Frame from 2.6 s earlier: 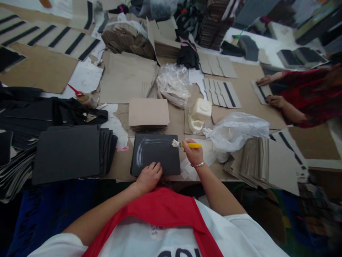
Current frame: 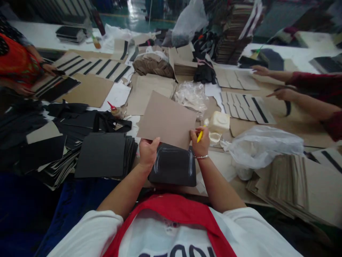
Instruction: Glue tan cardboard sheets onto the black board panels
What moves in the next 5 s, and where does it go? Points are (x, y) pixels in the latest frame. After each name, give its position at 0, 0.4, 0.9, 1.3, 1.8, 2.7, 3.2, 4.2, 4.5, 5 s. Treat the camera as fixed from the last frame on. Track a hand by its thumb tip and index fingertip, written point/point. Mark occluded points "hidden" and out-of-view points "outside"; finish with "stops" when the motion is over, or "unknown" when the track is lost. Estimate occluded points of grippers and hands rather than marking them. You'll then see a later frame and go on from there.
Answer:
yellow-handled glue brush: (201, 133) (213, 162) (201, 162) (201, 161) (198, 163) (198, 161) (187, 150) (227, 164) (209, 159) (205, 162)
tan cardboard sheet: (167, 121) (180, 158) (173, 163) stops
left hand: (160, 137)/(155, 129) (158, 155)/(156, 158) (154, 159)/(153, 162) (154, 159)/(153, 162) (155, 160)/(153, 162) (153, 159)/(151, 163) (164, 166)/(167, 159) (169, 169)/(169, 161) stops
right hand: (191, 131)/(195, 130) (205, 160)/(207, 159) (193, 163)/(195, 162) (192, 161)/(194, 161) (193, 163)/(194, 161) (190, 162)/(193, 161) (186, 147)/(183, 145) (219, 161)/(218, 157) (206, 162)/(204, 159) (203, 163)/(201, 160)

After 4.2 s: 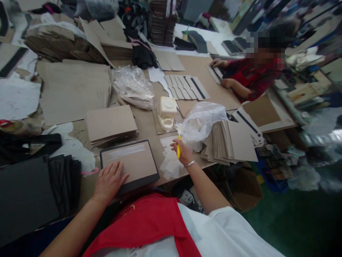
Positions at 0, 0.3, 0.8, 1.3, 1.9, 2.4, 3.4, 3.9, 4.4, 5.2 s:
yellow-handled glue brush: (179, 145) (167, 144) (165, 148) (163, 145) (154, 143) (151, 142) (153, 147) (144, 149) (145, 152) (169, 141)
translucent white strip: hidden hidden (169, 149) (148, 157) (125, 153) (125, 150) (126, 149) (126, 149) (126, 149) hidden
black board panel: (24, 199) (24, 199) (24, 199) (24, 199) (24, 199) (24, 199) (24, 199) (17, 196) (74, 182) (129, 168)
left hand: (125, 174)/(123, 164) (126, 174)/(122, 164) (126, 175)/(122, 164) (147, 167)/(141, 150) (105, 160)/(104, 163) (102, 156)/(103, 160) (87, 174)/(83, 164) outside (41, 186)/(39, 185) (111, 168)/(99, 160)
right hand: (172, 145)/(171, 141) (166, 148)/(163, 146) (164, 150)/(162, 148) (154, 151)/(158, 143) (146, 145)/(149, 141) (145, 144)/(146, 141) (150, 154)/(146, 149) (136, 152)/(136, 144) (136, 158)/(136, 153) (167, 142)/(167, 138)

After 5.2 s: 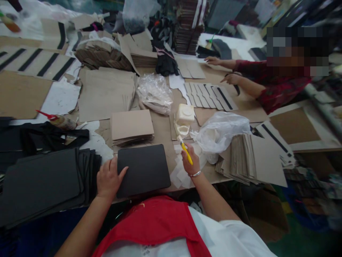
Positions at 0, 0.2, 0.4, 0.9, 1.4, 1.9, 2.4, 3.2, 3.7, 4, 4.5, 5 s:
yellow-handled glue brush: (185, 149) (199, 138) (188, 131) (196, 134) (191, 129) (123, 121) (153, 108) (168, 117) (166, 125) (163, 126) (151, 123) (163, 129)
tan cardboard sheet: (132, 124) (132, 124) (132, 124) (132, 124) (132, 124) (132, 124) (132, 124) (132, 124) (133, 124) (132, 123) (87, 105) (122, 124)
left hand: (128, 168)/(119, 158) (144, 182)/(145, 165) (148, 190)/(154, 174) (146, 175)/(146, 161) (145, 138)/(143, 130) (146, 138)/(143, 132) (143, 135)/(142, 130) (141, 136)/(140, 130) (141, 134)/(138, 134) (139, 134)/(139, 135) (77, 110)/(79, 110) (96, 137)/(94, 134)
right hand: (183, 150)/(183, 146) (194, 134)/(192, 135) (184, 132)/(184, 132) (190, 133)/(190, 133) (185, 125)/(185, 128) (118, 121)/(119, 123) (149, 107)/(149, 109) (162, 115)/(164, 112) (160, 124)/(160, 123) (157, 127)/(157, 126) (144, 126)/(145, 125) (153, 129)/(158, 126)

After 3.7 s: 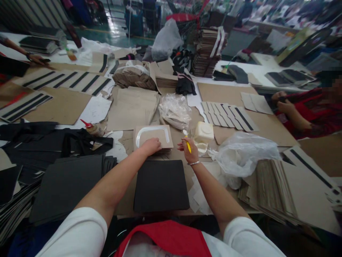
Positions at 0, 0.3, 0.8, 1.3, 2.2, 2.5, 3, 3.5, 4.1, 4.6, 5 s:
yellow-handled glue brush: (188, 142) (184, 142) (172, 139) (188, 147) (190, 178) (190, 178) (188, 177) (189, 174) (187, 173) (196, 172) (180, 173)
tan cardboard sheet: (153, 138) (153, 137) (124, 120) (151, 138) (160, 182) stops
left hand: (161, 148)/(158, 147) (160, 148)/(159, 149) (119, 125)/(120, 125) (131, 150)/(127, 146) (136, 191)/(136, 195) (137, 191)/(136, 197) (138, 191)/(137, 196) (137, 190)/(136, 196) (136, 191)/(134, 195) (152, 190)/(154, 184) (170, 199)/(170, 183)
right hand: (183, 141)/(181, 140) (178, 143)/(178, 142) (165, 141)/(166, 140) (178, 146)/(183, 144) (183, 180)/(185, 178) (182, 178)/(184, 176) (182, 179)/(183, 176) (181, 178)/(182, 176) (180, 178)/(181, 175) (190, 174)/(190, 170) (174, 181)/(174, 177)

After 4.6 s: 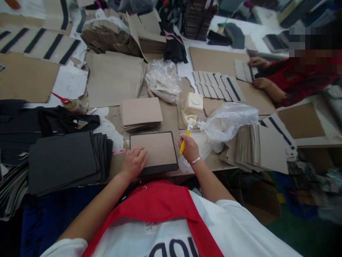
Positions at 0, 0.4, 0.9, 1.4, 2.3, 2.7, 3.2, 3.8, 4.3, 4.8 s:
yellow-handled glue brush: (185, 139) (171, 142) (147, 136) (185, 137) (194, 164) (193, 161) (191, 159) (193, 160) (195, 160) (204, 162)
left hand: (146, 157)/(147, 152) (163, 163)/(163, 151) (163, 163)/(160, 152) (162, 163)/(161, 153) (162, 163)/(162, 153) (161, 163)/(161, 153) (161, 163)/(161, 153) (161, 163)/(161, 153) (161, 163)/(161, 153) (165, 161)/(165, 151)
right hand: (180, 142)/(180, 139) (166, 148)/(165, 145) (141, 135)/(142, 136) (181, 133)/(181, 135) (191, 164)/(189, 163) (190, 163)/(188, 161) (189, 161)/(187, 158) (190, 161)/(188, 159) (191, 162)/(189, 160) (195, 162)/(196, 159)

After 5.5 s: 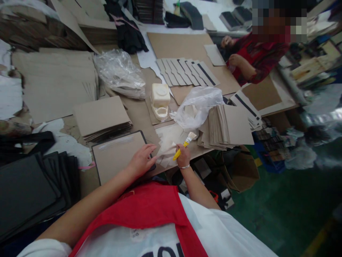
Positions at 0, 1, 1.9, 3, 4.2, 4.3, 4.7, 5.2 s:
yellow-handled glue brush: (184, 146) (189, 141) (179, 137) (163, 137) (172, 133) (153, 140) (138, 139) (138, 129)
translucent white strip: (167, 149) (171, 135) (162, 134) (144, 140) (129, 149) (132, 152) (115, 154) (114, 143)
left hand: (157, 156)/(157, 148) (176, 133)/(170, 141) (160, 138)/(161, 146) (141, 146)/(145, 149) (129, 164)/(133, 163) (129, 166)/(135, 167) (103, 160)/(104, 159) (95, 148)/(94, 155)
right hand: (178, 147)/(177, 145) (179, 143)/(181, 138) (168, 139)/(173, 136) (155, 140)/(158, 137) (164, 140)/(162, 137) (145, 151)/(145, 146) (131, 148)/(134, 144) (131, 136)/(133, 133)

